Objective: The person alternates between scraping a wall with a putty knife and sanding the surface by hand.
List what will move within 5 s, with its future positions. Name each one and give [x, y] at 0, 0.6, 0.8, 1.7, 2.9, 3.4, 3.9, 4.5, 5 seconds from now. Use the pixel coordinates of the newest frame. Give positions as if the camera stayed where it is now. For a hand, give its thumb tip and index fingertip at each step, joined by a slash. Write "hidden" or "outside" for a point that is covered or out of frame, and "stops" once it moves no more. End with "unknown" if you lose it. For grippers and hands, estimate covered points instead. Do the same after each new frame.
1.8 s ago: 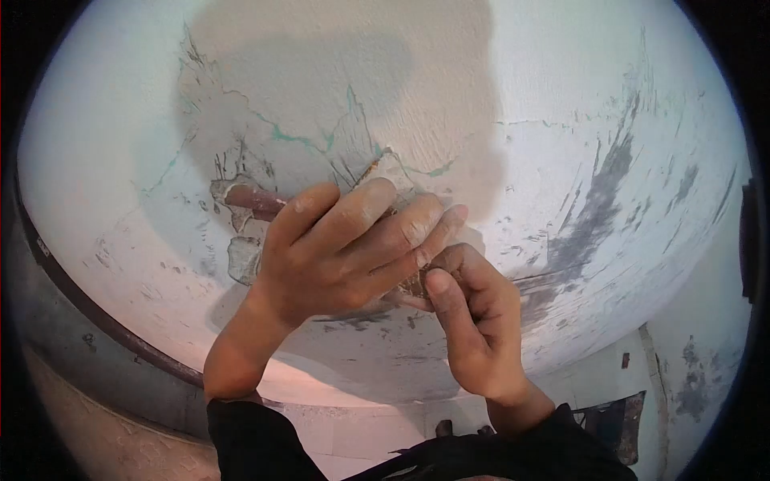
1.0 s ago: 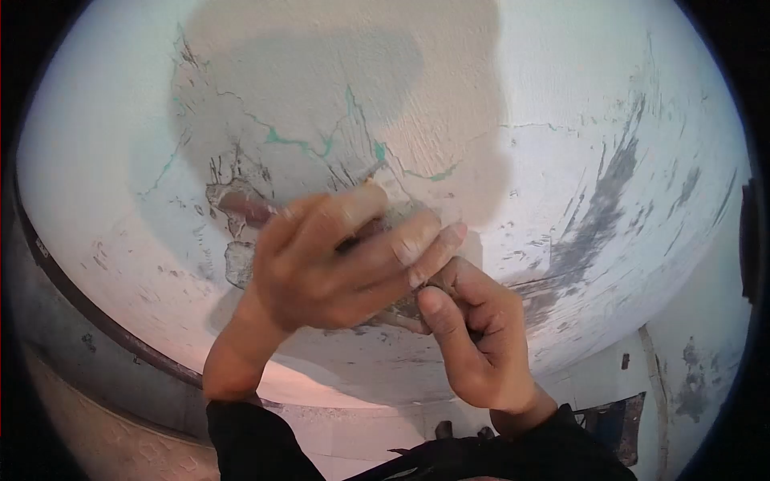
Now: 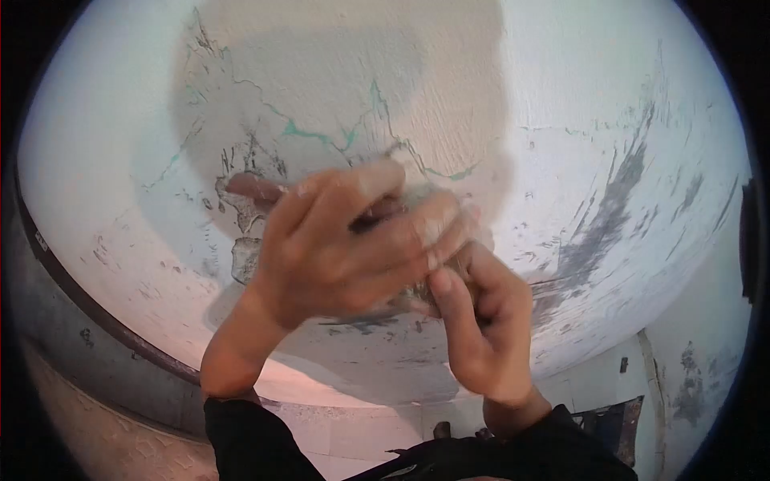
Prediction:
metal putty knife: [411, 202] [410, 191] [407, 174] [398, 160] [367, 427] [440, 408] [436, 304] [369, 254] [388, 248]
rolled reddish-brown sandpaper: [265, 191] [253, 189] [249, 179] [238, 178] [326, 440] [386, 409] [234, 353] [209, 204] [210, 201]
left hand: [430, 242]/[461, 225] [433, 251]/[460, 226] [428, 230]/[453, 211] [428, 218]/[448, 188] [370, 419]/[357, 420] [443, 421]/[447, 406] [343, 409]/[319, 381] [339, 240]/[375, 223] [348, 222]/[383, 204]
right hand: [432, 274]/[418, 265] [431, 275]/[416, 262] [437, 264]/[424, 248] [434, 238]/[416, 230] [515, 391]/[518, 386] [451, 425]/[454, 410] [443, 362]/[470, 311] [361, 295]/[402, 254] [358, 289]/[414, 241]

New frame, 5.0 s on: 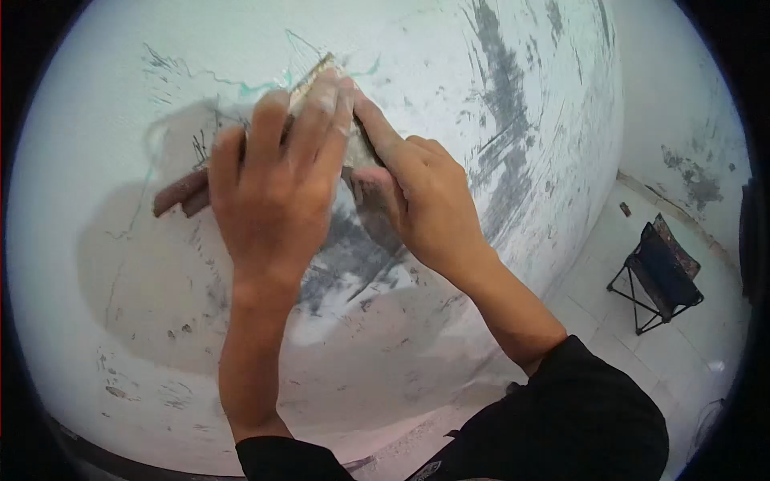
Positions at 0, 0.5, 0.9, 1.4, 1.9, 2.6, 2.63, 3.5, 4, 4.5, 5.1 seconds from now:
metal putty knife: [354, 135] [353, 149] [347, 123] [329, 119] [330, 110] [337, 115] [333, 113] [334, 113] [328, 100] [319, 87] [324, 88]
rolled reddish-brown sandpaper: [192, 190] [198, 235] [198, 223] [212, 239] [215, 210] [233, 224] [231, 219] [242, 242] [251, 233] [247, 231] [261, 224]
left hand: [313, 146]/[331, 110] [307, 169]/[325, 127] [304, 145]/[321, 103] [327, 154]/[334, 113] [337, 154]/[346, 112] [344, 159]/[351, 119] [342, 155]/[350, 115] [349, 146]/[350, 98] [344, 140]/[340, 92] [344, 135]/[335, 85] [348, 121]/[340, 76]
right hand: [352, 185]/[367, 103] [357, 195]/[365, 113] [356, 171]/[363, 92] [371, 188]/[375, 107] [369, 190]/[381, 111] [381, 191]/[390, 111] [380, 187]/[389, 108] [390, 177]/[390, 93] [388, 164]/[383, 84] [389, 159]/[374, 78] [394, 158]/[379, 77]

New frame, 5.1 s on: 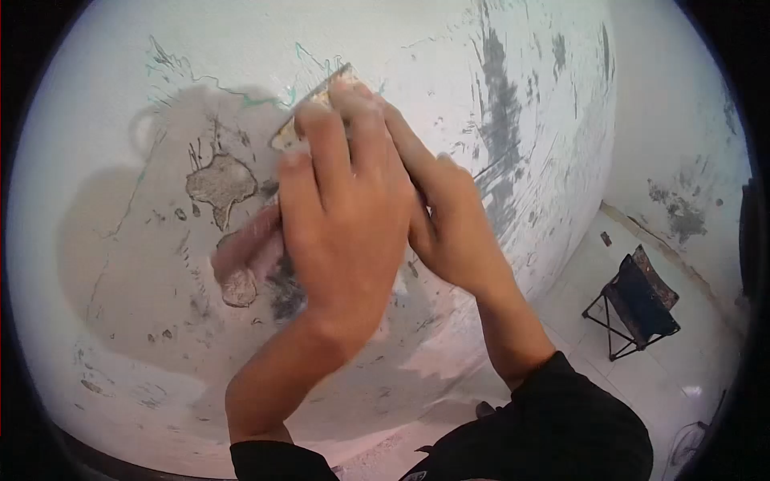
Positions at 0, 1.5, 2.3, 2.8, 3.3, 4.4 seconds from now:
metal putty knife: [328, 111] [556, 207] [470, 194] [410, 182] [388, 163] [383, 159]
rolled reddish-brown sandpaper: [253, 243] [283, 434] [363, 347] [462, 218] [444, 202] [450, 195]
left hand: [348, 147]/[346, 100] [283, 426]/[288, 427] [471, 223]/[442, 217] [415, 194]/[409, 191] [406, 169]/[404, 168] [408, 162]/[393, 158]
right hand: [389, 189]/[384, 106] [579, 241]/[558, 244] [509, 172]/[481, 158] [475, 189]/[451, 152] [448, 165]/[419, 136] [447, 166]/[406, 123]

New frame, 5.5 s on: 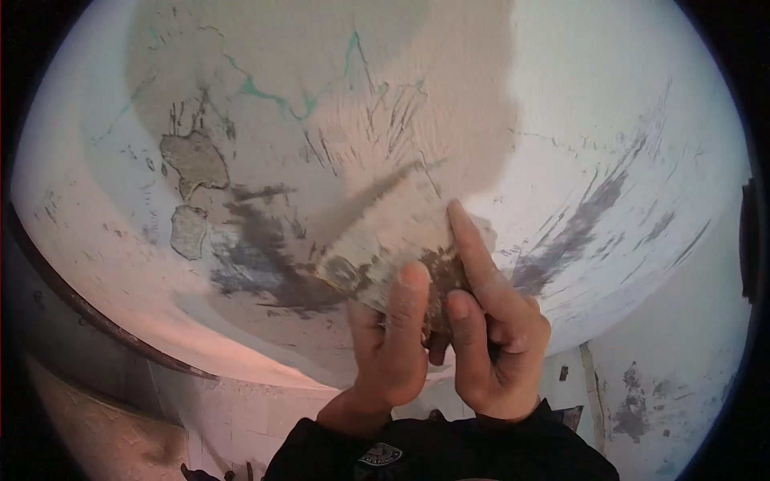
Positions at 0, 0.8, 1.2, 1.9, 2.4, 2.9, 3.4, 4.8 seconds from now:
metal putty knife: [399, 240] [405, 272] [500, 262] [379, 234] [369, 212] [375, 215] [374, 198] [385, 254]
rolled reddish-brown sandpaper: [436, 346] [386, 334] [400, 325] hidden hidden [345, 328] [358, 322] hidden
left hand: [416, 277]/[418, 240] [417, 295]/[421, 267] [449, 349]/[429, 275] [380, 317]/[378, 246] [378, 292]/[381, 204] [391, 291]/[389, 205] [400, 284]/[387, 190] [408, 268]/[450, 247]
right hand: [455, 289]/[449, 213] [410, 342]/[451, 260] [508, 315]/[489, 275] [417, 284]/[401, 252] [418, 275]/[391, 248] [430, 267]/[402, 240] [436, 259]/[406, 222] [394, 332]/[438, 288]

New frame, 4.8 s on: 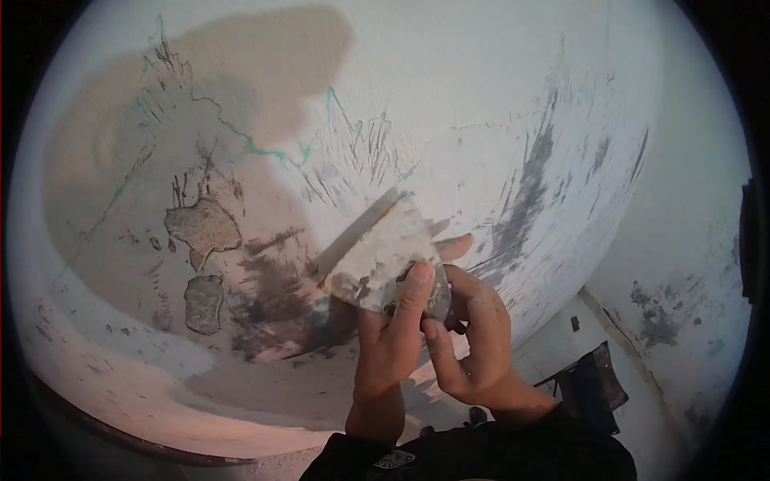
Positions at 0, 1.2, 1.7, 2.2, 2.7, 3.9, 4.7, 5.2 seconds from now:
metal putty knife: [389, 261] [379, 242] [374, 237] [368, 230] [371, 229] [380, 252] [389, 254] [379, 245]
rolled reddish-brown sandpaper: hidden [410, 328] [417, 329] [420, 326] [423, 322] [427, 337] [425, 336] [419, 334]
left hand: [413, 262]/[437, 235] [383, 257]/[401, 230] [381, 264]/[402, 245] [380, 247]/[401, 229] [386, 254]/[405, 222] [395, 282]/[377, 243] [397, 278]/[372, 245] [378, 276]/[384, 246]
right hand: [420, 322]/[441, 271] [405, 304]/[426, 221] [400, 305]/[425, 218] [400, 313]/[428, 211] [399, 312]/[422, 209] [402, 319]/[425, 226] [405, 318]/[427, 239] [398, 316]/[424, 225]

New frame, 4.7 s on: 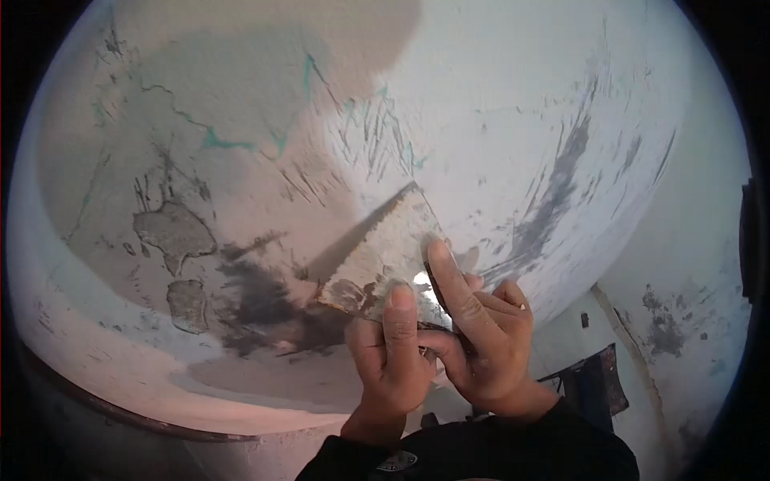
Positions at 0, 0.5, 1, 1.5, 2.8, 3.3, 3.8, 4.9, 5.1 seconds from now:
metal putty knife: [391, 259] [380, 247] [370, 246] [365, 218] [366, 230] [372, 223] [360, 222] [334, 206] [352, 216]
left hand: [399, 288]/[373, 243] [376, 284]/[388, 244] [371, 278]/[419, 286] [406, 293]/[379, 254] [373, 287]/[385, 228] [405, 295]/[389, 240] [383, 281]/[389, 221] [344, 256]/[384, 236] [338, 253]/[387, 240]
right hand: [405, 335]/[436, 245] [398, 331]/[434, 229] [399, 341]/[435, 234] [395, 337]/[432, 226] [395, 344]/[432, 223] [395, 339]/[435, 220] [392, 339]/[428, 213] [381, 325]/[411, 200] [392, 320]/[417, 207]

